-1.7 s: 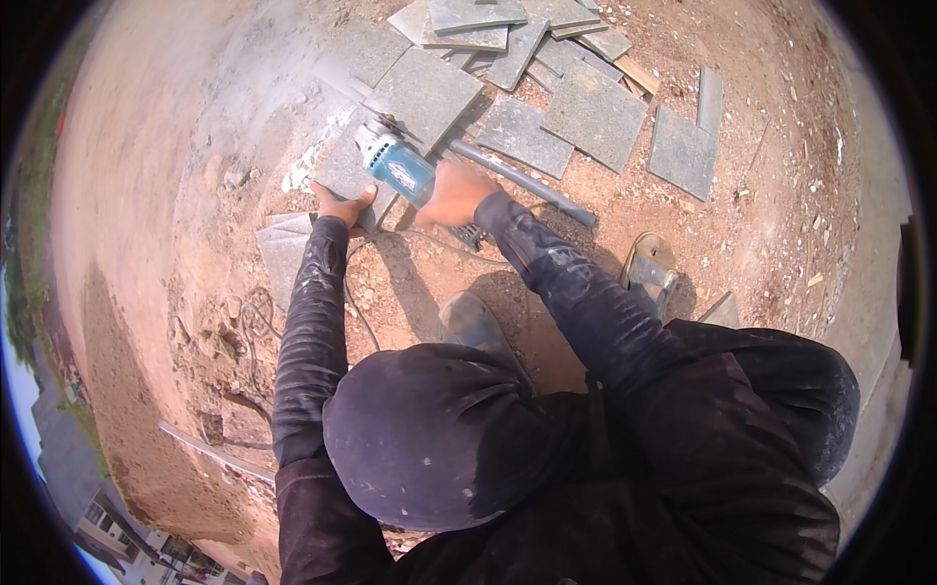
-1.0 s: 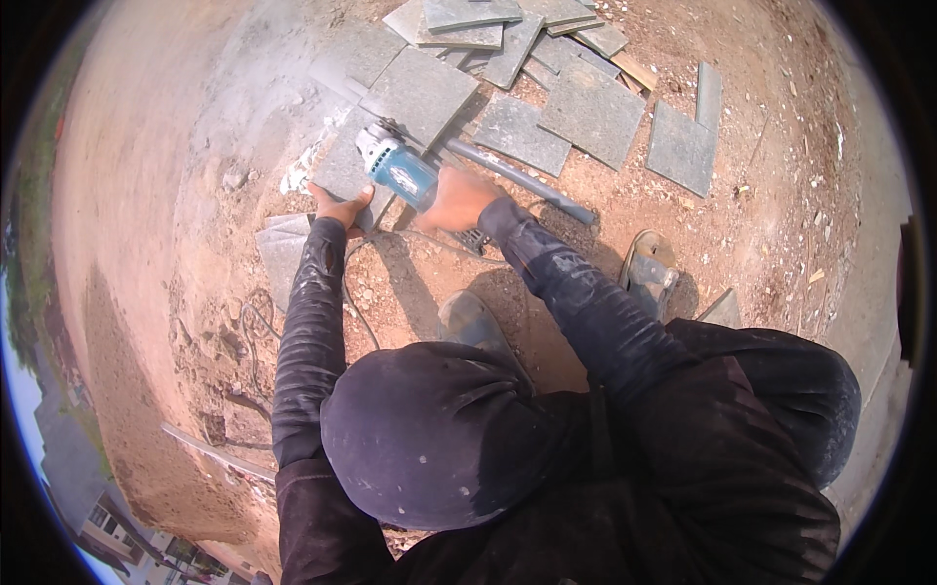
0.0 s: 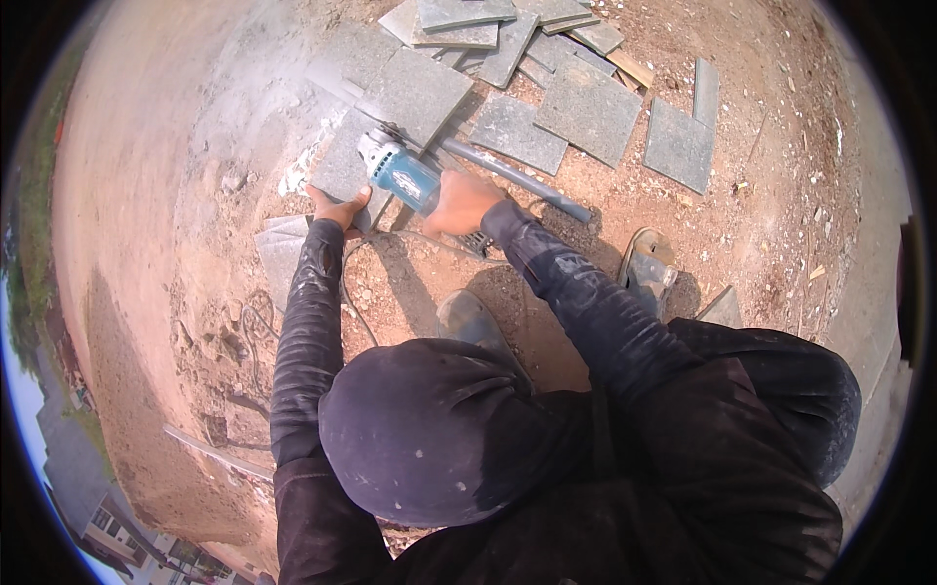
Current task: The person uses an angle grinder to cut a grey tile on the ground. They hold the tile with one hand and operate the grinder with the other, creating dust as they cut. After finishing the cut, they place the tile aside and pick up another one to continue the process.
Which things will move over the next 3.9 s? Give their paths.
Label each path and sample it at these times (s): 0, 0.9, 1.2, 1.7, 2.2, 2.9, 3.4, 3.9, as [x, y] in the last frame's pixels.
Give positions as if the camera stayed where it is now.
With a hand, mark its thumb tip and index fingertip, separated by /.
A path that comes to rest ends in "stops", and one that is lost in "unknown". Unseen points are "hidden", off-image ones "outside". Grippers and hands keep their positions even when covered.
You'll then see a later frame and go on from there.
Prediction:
teal angle grinder: [407, 177] [406, 177] [409, 180] [411, 180] [409, 181] [396, 170] [395, 160] [462, 106]
grey square tile: [347, 171] [348, 169] [348, 169] [350, 168] [349, 169] [346, 171] [349, 177] [326, 228]
left hand: [372, 188]/[306, 190] [370, 189]/[303, 190] [369, 189]/[304, 189] [368, 188]/[303, 187] [370, 188]/[303, 187] [372, 188]/[306, 187] [372, 182]/[313, 187] [326, 260]/[322, 253]
right hand: [435, 229]/[454, 198] [431, 233]/[447, 193] [435, 237]/[452, 199] [439, 238]/[454, 201] [437, 238]/[452, 200] [421, 224]/[438, 188] [420, 209]/[444, 171] [473, 163]/[484, 133]

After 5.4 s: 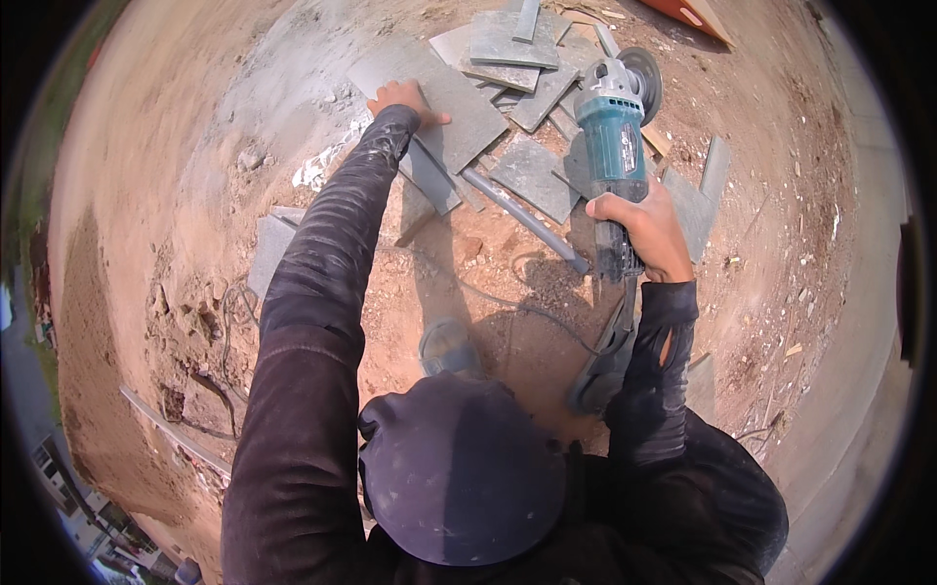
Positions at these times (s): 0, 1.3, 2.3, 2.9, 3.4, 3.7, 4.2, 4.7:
teal angle grinder: [615, 151] [415, 165] [374, 164] [368, 160] [367, 156] [367, 156] [361, 152] [384, 152]
grey square tile: [452, 121] [367, 186] [343, 194] [338, 192] [338, 188] [338, 188] [334, 187] [359, 188]
left hand: [446, 119]/[412, 91] [377, 211]/[336, 210] [363, 218]/[338, 210] [358, 218]/[331, 210] [363, 218]/[338, 210] [366, 219]/[341, 211] [361, 217]/[339, 209] [371, 208]/[337, 196]
right hand: [598, 204]/[602, 186] [423, 217]/[455, 194] [376, 209]/[394, 193] [370, 207]/[391, 190] [371, 204]/[389, 183] [370, 203]/[391, 187] [364, 199]/[385, 180] [387, 205]/[416, 179]

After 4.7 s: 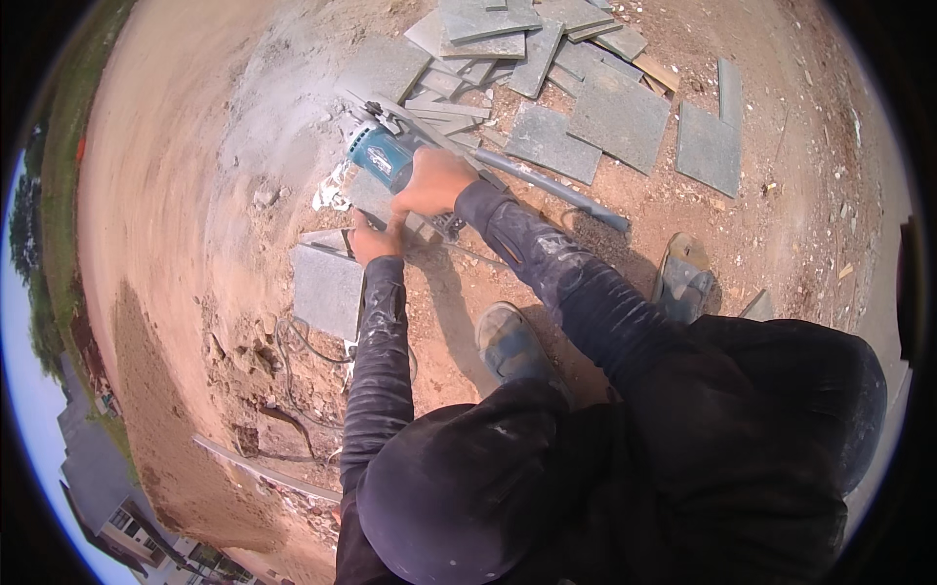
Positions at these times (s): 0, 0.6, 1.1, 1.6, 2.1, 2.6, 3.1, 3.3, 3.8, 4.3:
teal angle grinder: [387, 158] [531, 99] [633, 115] [618, 112] stops
left hand: [392, 213]/[355, 209] [588, 214]/[540, 165] [596, 253]/[586, 224] [546, 259]/[539, 239] [549, 255]/[546, 238] [541, 256]/[538, 237] [502, 276]/[496, 263] [467, 362]/[461, 359] [502, 384]/[493, 383] [379, 226]/[393, 232]
right hand: [404, 209]/[427, 175] [533, 146]/[540, 134] [627, 157]/[659, 138] [601, 152]/[644, 129] [604, 156]/[645, 127] [706, 124]/[719, 138] outside outside outside unknown

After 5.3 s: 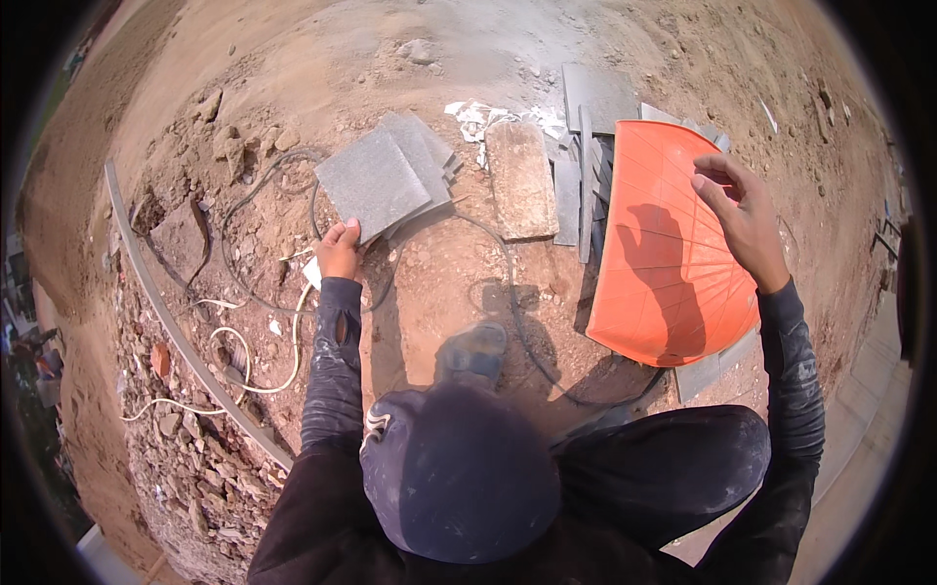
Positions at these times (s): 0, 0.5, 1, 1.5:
grey square tile: [420, 173] [420, 173] [413, 166] [431, 189]
grey square tile: [372, 184] [372, 189] [371, 196] [381, 209]
left hand: [349, 220]/[352, 225] [368, 212]/[346, 222] [361, 206]/[360, 219] [369, 221]/[362, 227]
right hand: [700, 181]/[698, 171] [410, 136]/[444, 150] [408, 145]/[439, 163] [419, 183]/[437, 166]

